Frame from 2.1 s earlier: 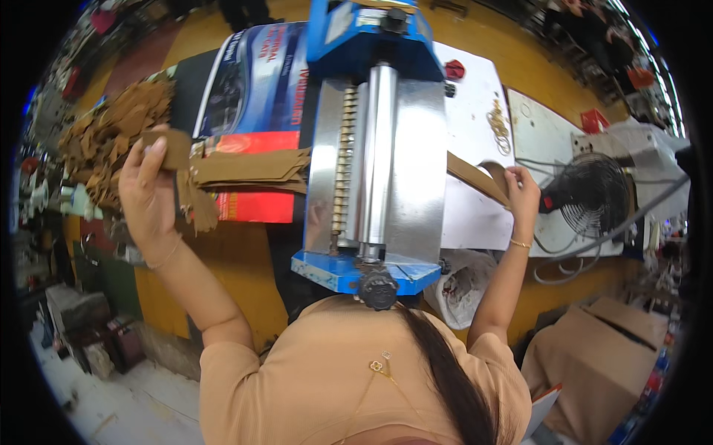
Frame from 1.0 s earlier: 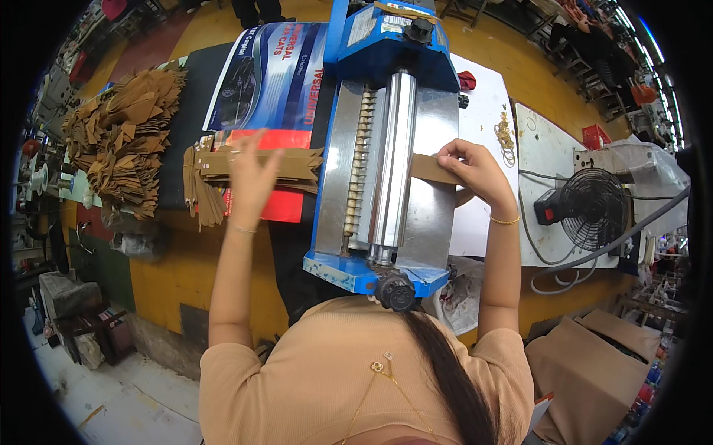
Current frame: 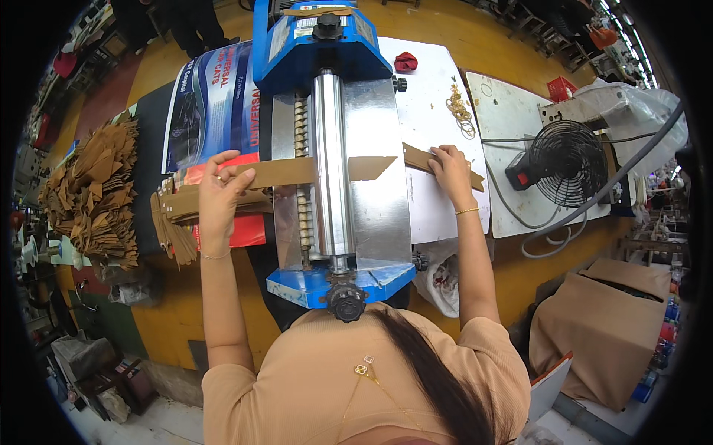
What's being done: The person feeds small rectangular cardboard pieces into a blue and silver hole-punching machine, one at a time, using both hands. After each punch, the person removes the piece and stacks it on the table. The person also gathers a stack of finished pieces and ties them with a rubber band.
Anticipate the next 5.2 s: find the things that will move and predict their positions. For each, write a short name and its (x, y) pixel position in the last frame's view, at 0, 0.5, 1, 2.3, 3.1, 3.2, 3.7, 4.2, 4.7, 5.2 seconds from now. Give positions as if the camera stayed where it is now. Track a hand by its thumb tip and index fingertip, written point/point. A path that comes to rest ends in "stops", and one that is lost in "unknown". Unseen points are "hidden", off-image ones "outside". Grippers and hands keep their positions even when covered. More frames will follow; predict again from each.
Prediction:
brown pointed strip: (303, 170) (252, 173) (173, 168) (200, 200) (200, 200) (200, 200) hidden hidden hidden hidden
brown pointed strip: (428, 161) (429, 161) (447, 142) (384, 161) (314, 171) (314, 173) (251, 181) (160, 168) (219, 194) (224, 194)
brown pointed strip: hidden hidden hidden hidden hidden hidden (427, 161) (430, 154) (447, 163) (393, 166)
left hand: (252, 172)/(238, 153) (192, 179)/(175, 156) (159, 164)/(148, 149) (284, 171)/(279, 158) (281, 183)/(275, 180) (265, 186)/(260, 184) (197, 186)/(189, 170) (166, 170)/(146, 116) (169, 202)/(154, 183) (206, 187)/(196, 173)
right hand: (432, 162)/(435, 150) (439, 153)/(440, 149) (456, 140)/(453, 134) (372, 156)/(375, 154) (437, 159)/(440, 148) (434, 161)/(436, 151) (433, 162)/(435, 156) (445, 155)/(443, 151) (455, 157)/(453, 153) (396, 156)/(397, 154)

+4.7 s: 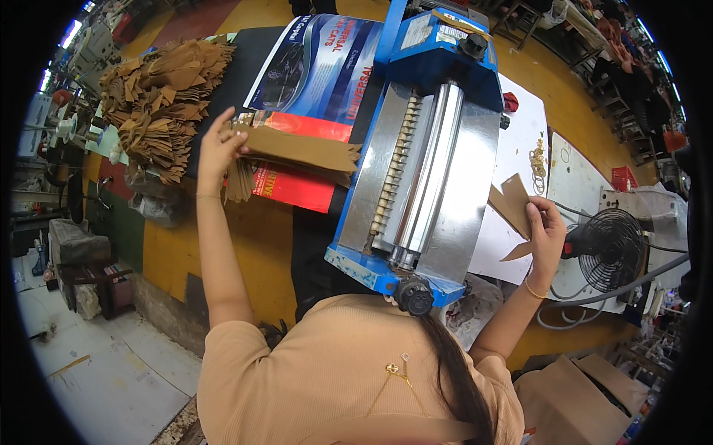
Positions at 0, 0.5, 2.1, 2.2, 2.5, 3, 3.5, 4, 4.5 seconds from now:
brown pointed strip: (520, 208) (476, 191) (380, 136) (379, 131) (318, 85) (339, 139) (303, 145) stops
left hand: (246, 134)/(235, 111) (292, 136)/(285, 119) (341, 157)/(338, 129) (335, 154)/(333, 125) (274, 96)/(277, 99) (290, 137)/(286, 138) (264, 147)/(258, 134) (248, 140)/(246, 123) (364, 159)/(366, 143)
right hand: (529, 205)/(528, 201) (481, 183)/(481, 182) (501, 198)/(506, 192) (501, 198)/(506, 193) (500, 199)/(503, 193) (501, 200)/(504, 194) (501, 201)/(505, 196) (519, 200)/(520, 195) (488, 184)/(486, 184)

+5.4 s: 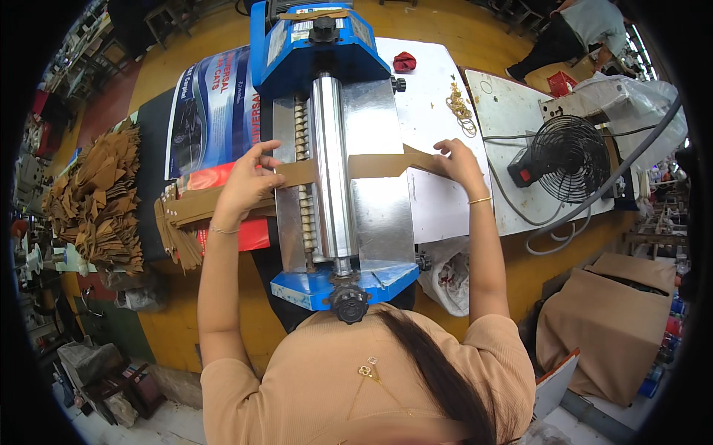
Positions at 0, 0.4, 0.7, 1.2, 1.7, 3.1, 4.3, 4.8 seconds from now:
brown pointed strip: (352, 167) (287, 172) (245, 178) (163, 181) (213, 196) (209, 207) (209, 207) hidden
brown pointed strip: hidden (425, 160) (430, 159) (442, 145) (455, 148) (362, 167) (149, 197) (220, 200)
left hand: (282, 179)/(280, 145) (231, 175)/(225, 151) (197, 180)/(180, 143) (167, 158)/(144, 96) (166, 202)/(146, 173) (300, 182)/(295, 157) (133, 181)/(133, 171) (165, 202)/(167, 199)
right hand: (434, 157)/(435, 147) (429, 164)/(432, 154) (441, 154)/(440, 148) (449, 143)/(449, 138) (462, 143)/(460, 139) (433, 160)/(434, 150) (441, 155)/(439, 149) (446, 153)/(443, 146)

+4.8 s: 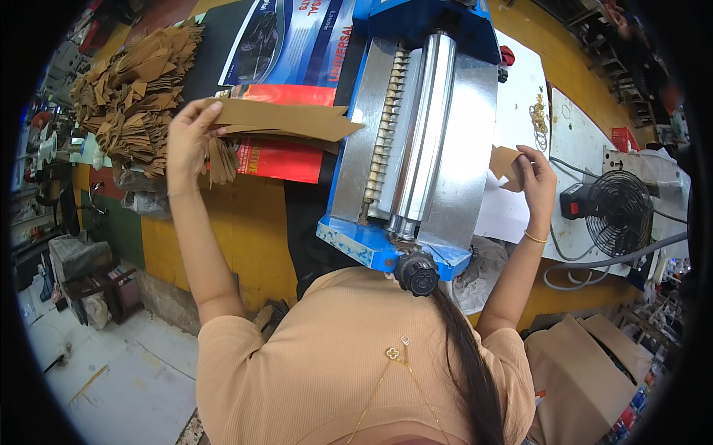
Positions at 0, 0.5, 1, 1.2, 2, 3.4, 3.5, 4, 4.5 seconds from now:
brown pointed strip: (510, 165) (510, 160) (472, 134) (464, 132) (402, 114) (274, 112) (278, 115) (289, 117) (289, 117)
brown pointed strip: hidden hidden hidden hidden (500, 163) (503, 155) (512, 148) (497, 162) (470, 146)
left hand: (216, 104)/(219, 102) (229, 105)/(218, 93) (399, 122)/(398, 104) (402, 120)/(401, 99) (342, 114)/(330, 102) (222, 104)/(212, 73) (227, 112)/(218, 84) (259, 107)/(248, 80) (396, 135)/(399, 103)
right hand: (520, 157)/(519, 149) (514, 151)/(510, 149) (466, 126)/(468, 125) (465, 131)/(468, 124) (505, 159)/(510, 149) (513, 153)/(513, 148) (521, 151)/(520, 145) (508, 156)/(503, 155) (478, 141)/(479, 141)

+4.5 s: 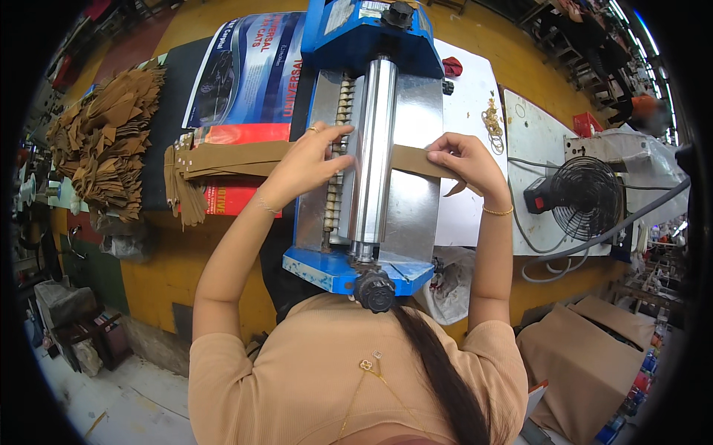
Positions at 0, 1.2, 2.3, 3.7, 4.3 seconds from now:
brown pointed strip: (421, 162) (306, 145) (235, 143) (241, 162) (241, 162)
brown pointed strip: hidden (455, 170) (460, 170) (422, 148) (392, 149)
left hand: (348, 163)/(349, 132) (237, 127)/(226, 92) (163, 132)/(139, 106) (346, 143)/(341, 133) (325, 125)/(313, 109)
right hand: (429, 156)/(431, 156) (458, 181)/(465, 167) (465, 172)/(467, 173) (436, 145)/(439, 144) (442, 163)/(447, 148)

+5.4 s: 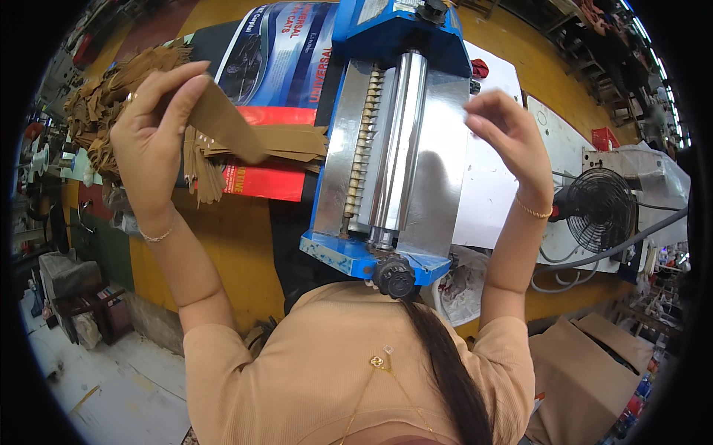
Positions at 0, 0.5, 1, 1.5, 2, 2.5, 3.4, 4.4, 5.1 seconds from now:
brown pointed strip: (223, 120) (258, 130) (260, 135) hidden hidden hidden hidden hidden hidden
stack of long brown strips: (267, 146) (267, 146) (267, 146) (267, 146) (268, 142) (273, 142) (252, 137) (145, 46) (156, 38)
stack of short brown strips: (204, 169) (204, 169) (204, 169) (198, 164) (210, 165) (210, 165) (147, 183) (149, 155) (139, 165)
left hand: (201, 81)/(203, 68) (161, 102)/(170, 88) (208, 136)/(203, 140) (197, 119)/(205, 122) (218, 122)/(216, 134) (220, 123)/(216, 130) (152, 200)/(152, 162) (218, 177)/(150, 107) (172, 213)/(128, 54)
right hand: (463, 123)/(459, 107) (252, 109)/(257, 107) (244, 121)/(253, 120) (232, 129)/(228, 121) (221, 142)/(241, 119) (223, 153)/(251, 129) (222, 146)/(234, 108) (160, 96)/outside (169, 96)/(212, 8)

